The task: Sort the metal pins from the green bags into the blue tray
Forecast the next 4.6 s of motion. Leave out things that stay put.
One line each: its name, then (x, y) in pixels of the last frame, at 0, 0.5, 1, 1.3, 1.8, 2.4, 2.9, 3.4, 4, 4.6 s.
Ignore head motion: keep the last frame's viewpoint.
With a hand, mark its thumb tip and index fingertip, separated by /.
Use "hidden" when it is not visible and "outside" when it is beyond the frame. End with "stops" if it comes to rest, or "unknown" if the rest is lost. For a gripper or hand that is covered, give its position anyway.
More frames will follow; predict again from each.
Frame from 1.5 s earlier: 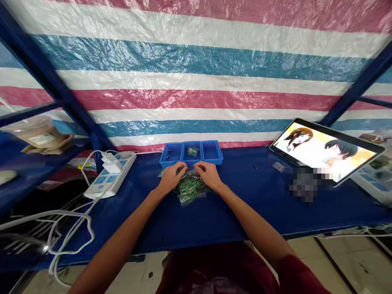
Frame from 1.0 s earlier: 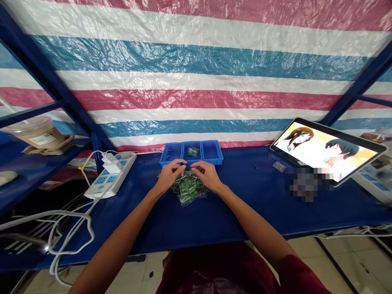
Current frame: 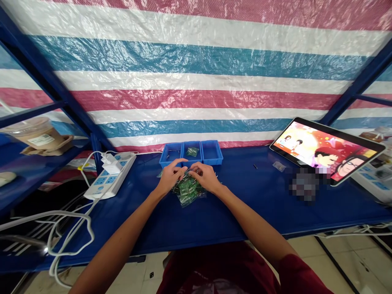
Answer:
left hand: (187, 168)/(188, 162) (185, 166)/(187, 163) (185, 166)/(183, 175) (185, 165)/(183, 174) (187, 167)/(184, 170) (186, 168)/(187, 166) (185, 167)/(189, 165) (184, 166)/(190, 162) (186, 167)/(188, 160) (188, 168)/(188, 165)
right hand: (189, 172)/(189, 171) (192, 167)/(193, 171) (192, 168)/(191, 170) (192, 168)/(191, 170) (192, 168)/(191, 167) (191, 168)/(190, 172) (195, 166)/(191, 169) stops

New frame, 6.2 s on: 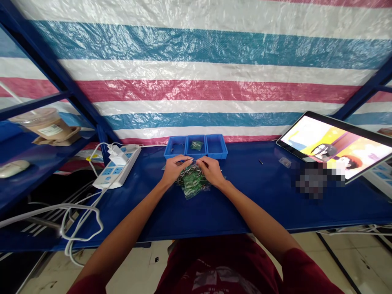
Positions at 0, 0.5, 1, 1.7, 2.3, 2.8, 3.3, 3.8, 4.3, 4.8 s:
small metal pin: (194, 162) (186, 160) (192, 163) (177, 148) (183, 154) hidden hidden hidden hidden hidden
left hand: (192, 161)/(192, 161) (186, 157)/(189, 156) (190, 161)/(191, 152) (177, 149)/(176, 155) (183, 153)/(185, 153) (193, 169)/(192, 167) (193, 169)/(191, 169) (192, 167)/(192, 169) (191, 167)/(191, 169) (196, 169)/(191, 169)

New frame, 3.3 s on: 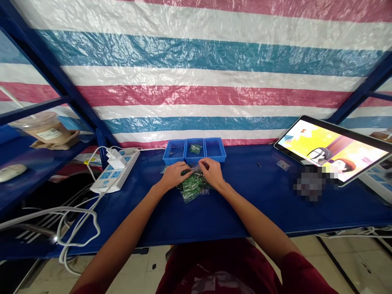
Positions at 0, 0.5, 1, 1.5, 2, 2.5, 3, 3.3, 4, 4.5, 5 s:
left hand: (192, 172)/(190, 172) (191, 171)/(191, 172) (191, 170)/(191, 172) (195, 172)/(190, 172) (193, 172)/(191, 173) (191, 166)/(191, 167) (190, 164)/(191, 160) (190, 164)/(190, 158) (191, 166)/(192, 166) (189, 163)/(190, 170) (190, 164)/(191, 162)
right hand: (200, 163)/(197, 165) (200, 164)/(197, 166) (200, 163)/(197, 166) (200, 163)/(197, 166) (200, 164)/(197, 166) (200, 163)/(197, 165) (194, 167)/(192, 167) (192, 169)/(191, 171) (198, 162)/(198, 169) stops

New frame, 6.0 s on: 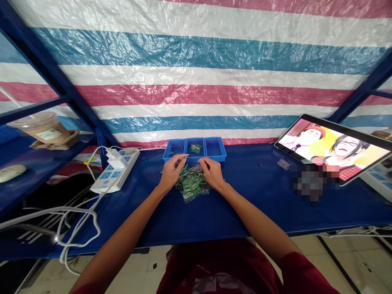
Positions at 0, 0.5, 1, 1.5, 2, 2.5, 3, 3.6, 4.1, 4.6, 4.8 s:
left hand: (185, 159)/(189, 156) (190, 163)/(190, 158) (185, 159)/(188, 156) (190, 163)/(191, 164) (190, 164)/(192, 163) (189, 163)/(190, 161) stops
right hand: (200, 160)/(196, 164) (196, 164)/(193, 163) (195, 165)/(193, 167) (195, 164)/(193, 167) (198, 161)/(195, 160) (195, 165)/(194, 163) (198, 162)/(196, 164) (200, 160)/(197, 163) (196, 164)/(194, 166) (193, 167)/(192, 169) (196, 163)/(194, 165)

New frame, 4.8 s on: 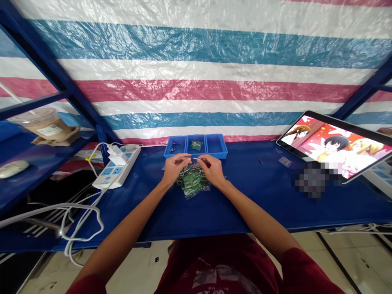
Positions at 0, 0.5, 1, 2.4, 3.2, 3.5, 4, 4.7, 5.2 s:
small metal pin: (194, 159) (187, 154) hidden hidden hidden hidden hidden hidden hidden
left hand: (190, 159)/(191, 157) (186, 153)/(189, 153) (181, 142)/(180, 140) (187, 167)/(187, 167) (185, 153)/(185, 154) (193, 158)/(190, 156) (192, 159)/(188, 162) (194, 160)/(192, 158) (194, 160)/(189, 165)

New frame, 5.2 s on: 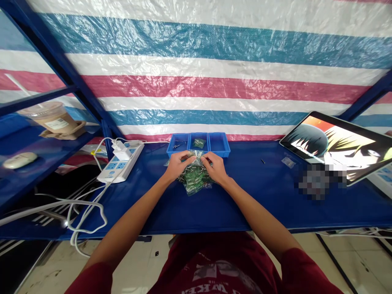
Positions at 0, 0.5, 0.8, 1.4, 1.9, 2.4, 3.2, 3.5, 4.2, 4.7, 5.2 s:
small green plastic bag: (197, 156) (196, 157) (196, 159) (196, 154) (197, 158) (195, 154) (200, 144) stops
small clear plastic bag: hidden hidden hidden hidden hidden hidden hidden hidden (202, 162) (199, 156) (195, 156)
left hand: (196, 158)/(191, 162) (195, 156)/(195, 154) (195, 155)/(196, 150) (195, 155)/(193, 146) (198, 160)/(196, 159) (194, 155)/(192, 145) (189, 152)/(190, 153) (196, 159)/(197, 159) (200, 163)/(199, 161) (193, 155)/(195, 155) (193, 155)/(189, 153)
right hand: (201, 158)/(200, 163) (203, 158)/(199, 150) (203, 159)/(198, 156) (206, 156)/(199, 149) (203, 157)/(197, 155) (206, 157)/(197, 152) (206, 152)/(205, 148) (210, 154)/(208, 157) (209, 154)/(206, 158) (207, 155)/(204, 155) (200, 158)/(199, 158)

